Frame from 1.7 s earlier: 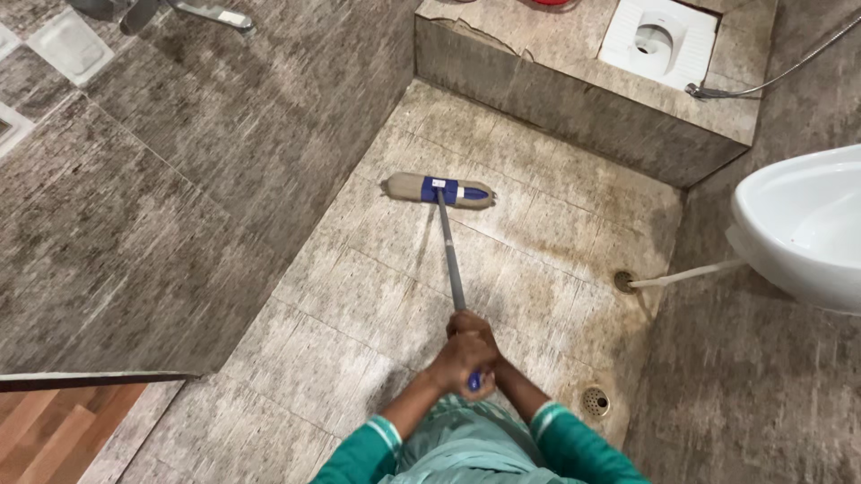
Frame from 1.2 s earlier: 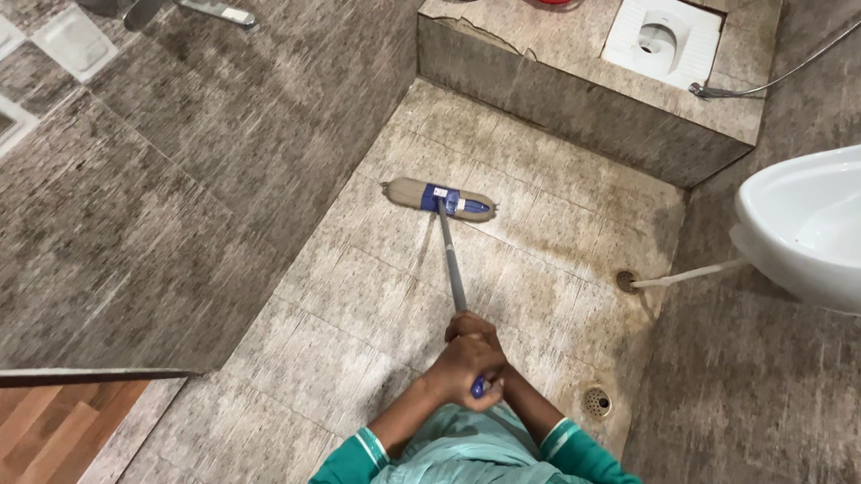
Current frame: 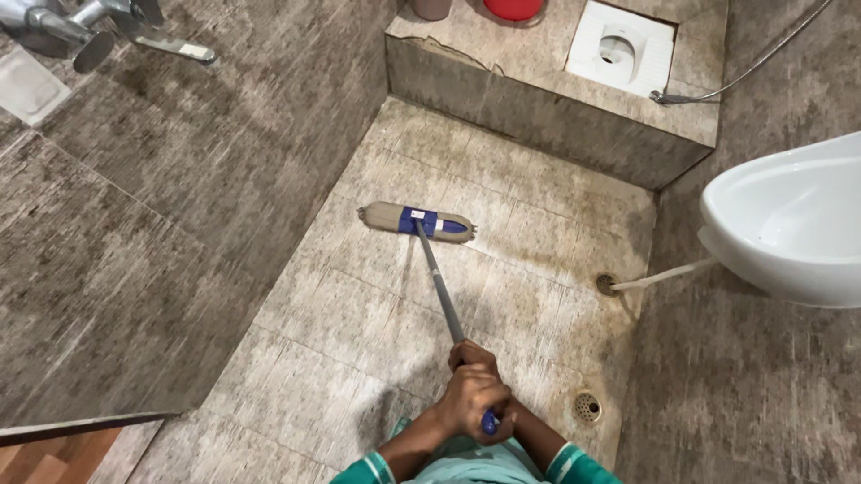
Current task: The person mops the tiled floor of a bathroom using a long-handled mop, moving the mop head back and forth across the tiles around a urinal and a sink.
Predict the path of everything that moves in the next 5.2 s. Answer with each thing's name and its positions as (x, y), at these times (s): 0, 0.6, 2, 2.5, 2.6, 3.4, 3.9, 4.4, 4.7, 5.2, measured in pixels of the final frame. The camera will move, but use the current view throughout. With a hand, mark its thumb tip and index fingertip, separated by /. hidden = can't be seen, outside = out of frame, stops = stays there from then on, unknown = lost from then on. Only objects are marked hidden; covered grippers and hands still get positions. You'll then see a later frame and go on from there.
long-handled flat mop with blue and gray head: (436, 273) (427, 272) (432, 276) (427, 281) (427, 289) (423, 276) (447, 362) (474, 479) (459, 457) (437, 443)
left hand: (507, 415)/(494, 409) (491, 406)/(476, 404) (503, 416)/(487, 413) (497, 421)/(482, 416) (500, 431)/(485, 427) (480, 406)/(471, 405) outside outside outside outside
right hand: (455, 376)/(455, 371) (439, 366)/(441, 362) (449, 372)/(449, 369) (439, 371)/(441, 368) (441, 380)/(441, 377) (437, 367)/(439, 364) (463, 477)/(465, 470) outside outside outside

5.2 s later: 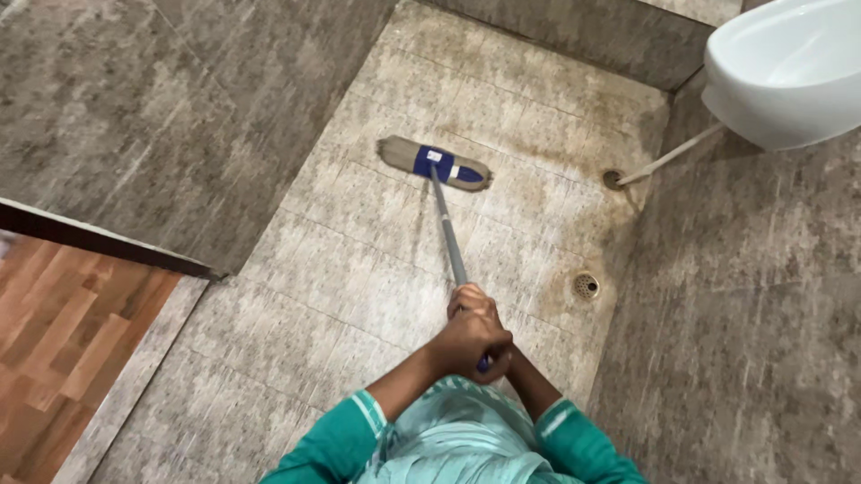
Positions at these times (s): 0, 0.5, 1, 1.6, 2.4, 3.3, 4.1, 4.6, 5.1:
long-handled flat mop with blue and gray head: (445, 218) (456, 220) (464, 224) (456, 217) (454, 235) (450, 222) (446, 229) (442, 202) (447, 218)
left hand: (506, 360)/(495, 355) (529, 359)/(514, 354) (539, 359)/(528, 358) (519, 346)/(509, 344) (520, 371)/(513, 365) (513, 352)/(500, 349) (513, 369)/(496, 365) (492, 327)/(479, 325) (514, 338)/(497, 337)
right hand: (450, 326)/(456, 317) (470, 323)/(481, 321) (473, 321)/(486, 321) (469, 320)/(474, 316) (467, 343)/(472, 341) (461, 327)/(466, 318) (453, 330)/(460, 326) (444, 296)/(453, 292) (457, 311)/(461, 305)

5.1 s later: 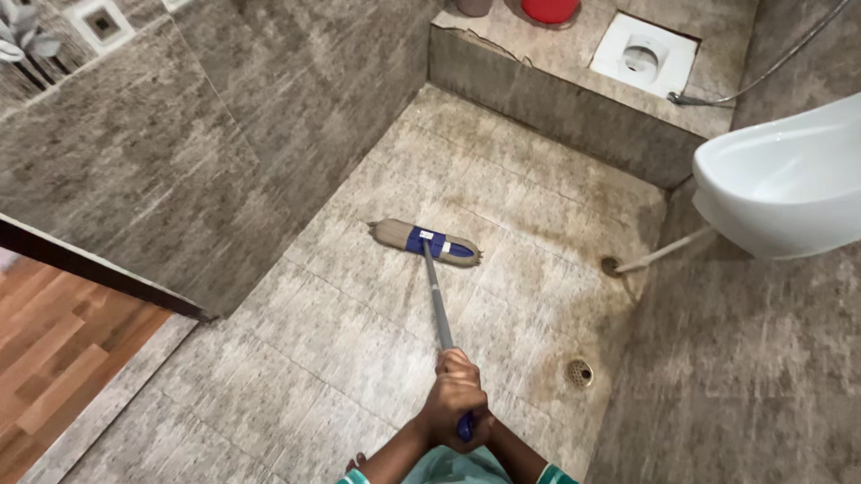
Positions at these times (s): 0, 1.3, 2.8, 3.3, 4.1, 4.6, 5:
long-handled flat mop with blue and gray head: (436, 288) (443, 280) (448, 312) (451, 289) (430, 271) (393, 187) (367, 166)
left hand: (488, 421)/(471, 417) (481, 428)/(474, 406) outside/(481, 458) (493, 435)/(492, 417) (501, 435)/(487, 409) (420, 301)/(425, 287) (374, 267)/(373, 266)
right hand: (435, 383)/(440, 377) (446, 372)/(450, 375) (449, 412)/(452, 413) (457, 386)/(461, 381) (442, 365)/(457, 371) (397, 271)/(402, 267) (361, 248)/(366, 249)

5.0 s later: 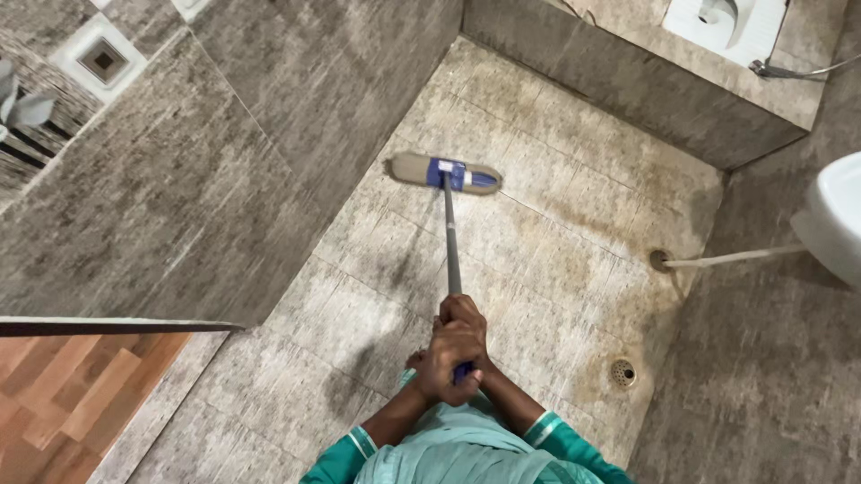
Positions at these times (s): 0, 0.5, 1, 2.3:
long-handled flat mop with blue and gray head: (451, 227) (446, 184) (448, 192) (480, 204)
left hand: (481, 376)/(473, 367) (466, 310)/(465, 296) (462, 293)/(464, 279) (496, 309)/(500, 295)
right hand: (440, 318)/(449, 321) (439, 266)/(444, 266) (444, 258)/(443, 265) (475, 268)/(471, 278)

